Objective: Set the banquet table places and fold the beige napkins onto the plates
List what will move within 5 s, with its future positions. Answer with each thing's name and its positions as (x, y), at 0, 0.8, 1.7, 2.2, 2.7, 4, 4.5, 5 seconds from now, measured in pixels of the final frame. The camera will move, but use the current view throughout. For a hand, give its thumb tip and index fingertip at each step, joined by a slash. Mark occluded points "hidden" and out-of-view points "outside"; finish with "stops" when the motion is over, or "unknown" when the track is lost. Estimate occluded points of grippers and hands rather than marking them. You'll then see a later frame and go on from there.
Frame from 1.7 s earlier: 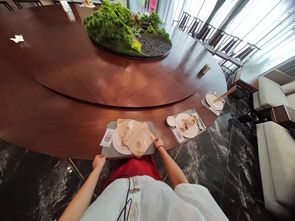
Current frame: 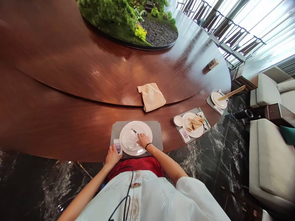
black chopsticks: (136, 133) (136, 133) (136, 133) (141, 136) (142, 136) (139, 139) stops
white chopstick rest: (140, 136) (156, 131) stops
left hand: (122, 153)/(115, 144) (127, 147)/(126, 142) (118, 151)/(117, 147) (122, 144)/(122, 140) (123, 143)/(124, 142) (120, 152)/(116, 143) stops
right hand: (138, 142)/(138, 137) (160, 132)/(157, 129) (159, 133)/(159, 128) (152, 137)/(151, 136) (147, 132)/(146, 132) (144, 147)/(145, 148) (146, 146)/(147, 147) (147, 145)/(148, 146)

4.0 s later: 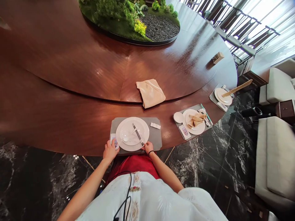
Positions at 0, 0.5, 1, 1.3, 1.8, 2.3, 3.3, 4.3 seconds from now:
black chopsticks: (138, 135) (140, 135) (140, 135) (140, 134) (138, 132) (139, 133) (136, 131) (150, 133)
white ceramic spoon: (125, 138) (125, 138) (125, 138) (125, 138) (125, 138) (127, 139) hidden (160, 135)
left hand: (119, 147)/(115, 139) (119, 146)/(115, 139) (119, 146)/(115, 138) (119, 146)/(116, 138) (117, 145)/(112, 137) (111, 144)/(110, 146) (132, 137)/(131, 135) (155, 132)/(152, 135)
right hand: (143, 143)/(144, 144) (145, 142)/(146, 143) (146, 141)/(147, 142) (146, 140)/(147, 142) (152, 140)/(152, 140) unknown

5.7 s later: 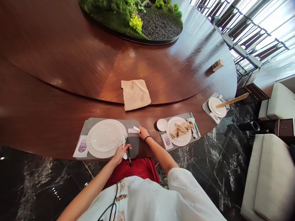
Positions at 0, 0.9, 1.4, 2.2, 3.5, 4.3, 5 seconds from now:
black chopsticks: (128, 152) (128, 144) (130, 140) stops
white ceramic spoon: (124, 151) (125, 147) (129, 150) (132, 154) hidden (136, 136) (136, 136)
slim white toothpick packet: (136, 129) (132, 122) (128, 126) (128, 128) hidden (135, 143) (131, 149)
left hand: (130, 144)/(130, 146) (131, 138)/(131, 140) (129, 153)/(128, 152) (128, 156)/(131, 154) (122, 145)/(116, 135) (135, 148)/(135, 152) (114, 152)/(114, 152)
right hand: (138, 133)/(138, 130) (129, 130)/(131, 128) (131, 130)/(130, 128) (132, 131)/(131, 130) unknown

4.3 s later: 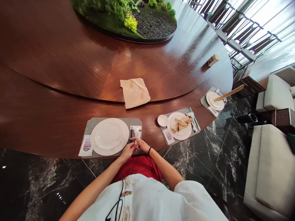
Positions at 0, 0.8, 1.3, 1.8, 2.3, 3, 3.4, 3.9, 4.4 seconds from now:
beige cloth napkin: (135, 93) (135, 93) (135, 93) (134, 94) (117, 81) outside outside hidden (111, 77)
slim white toothpick packet: (138, 138) (134, 145) (137, 144) stops
left hand: (138, 144)/(138, 147) (118, 149)/(118, 149) (121, 128)/(121, 128) (124, 103)/(123, 103) (103, 67)/(106, 70) unknown
right hand: (137, 138)/(133, 141) (136, 140)/(138, 140) (140, 90)/(143, 87) (134, 81)/(135, 80) (115, 74)/(111, 57) unknown

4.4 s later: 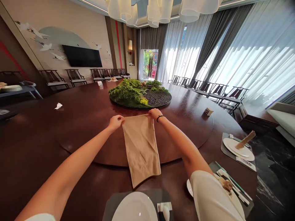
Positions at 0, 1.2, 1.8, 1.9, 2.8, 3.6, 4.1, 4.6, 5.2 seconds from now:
beige cloth napkin: (141, 147) (138, 141) (137, 141) (137, 141) (137, 143) (137, 142) (137, 144) (137, 148) (137, 148)
left hand: (127, 118)/(125, 119) (127, 157)/(128, 154) (131, 158)/(131, 155) (133, 160)/(131, 156) (127, 157)/(135, 154) (138, 158)/(139, 154) (126, 155)/(126, 156) (127, 154)/(130, 154) (132, 158)/(135, 154)
right hand: (151, 114)/(150, 115) (149, 153)/(149, 150) (148, 160)/(147, 152) (149, 157)/(147, 152) (152, 152)/(149, 152) (145, 155)/(144, 150) (149, 155)/(148, 155) (151, 155)/(148, 155) (144, 155)/(142, 154)

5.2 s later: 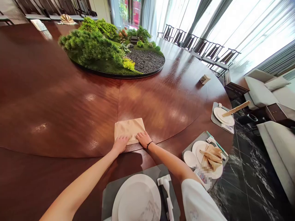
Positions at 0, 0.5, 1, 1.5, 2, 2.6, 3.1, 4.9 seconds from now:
beige cloth napkin: (130, 131) (131, 138) (132, 137) (132, 138) (126, 145) (126, 145) (126, 145) hidden
left hand: (125, 144)/(128, 138) (117, 143)/(117, 141) (130, 145)/(128, 137) (120, 142)/(126, 139) (122, 147)/(120, 136) (123, 148)/(122, 138) (123, 147)/(123, 140) unknown
right hand: (139, 139)/(137, 137) (146, 138)/(146, 137) (145, 137)/(142, 135) (142, 136)/(141, 136) (133, 143)/(132, 142) (125, 158)/(123, 150) (131, 146)/(129, 146) (143, 164)/(143, 159)

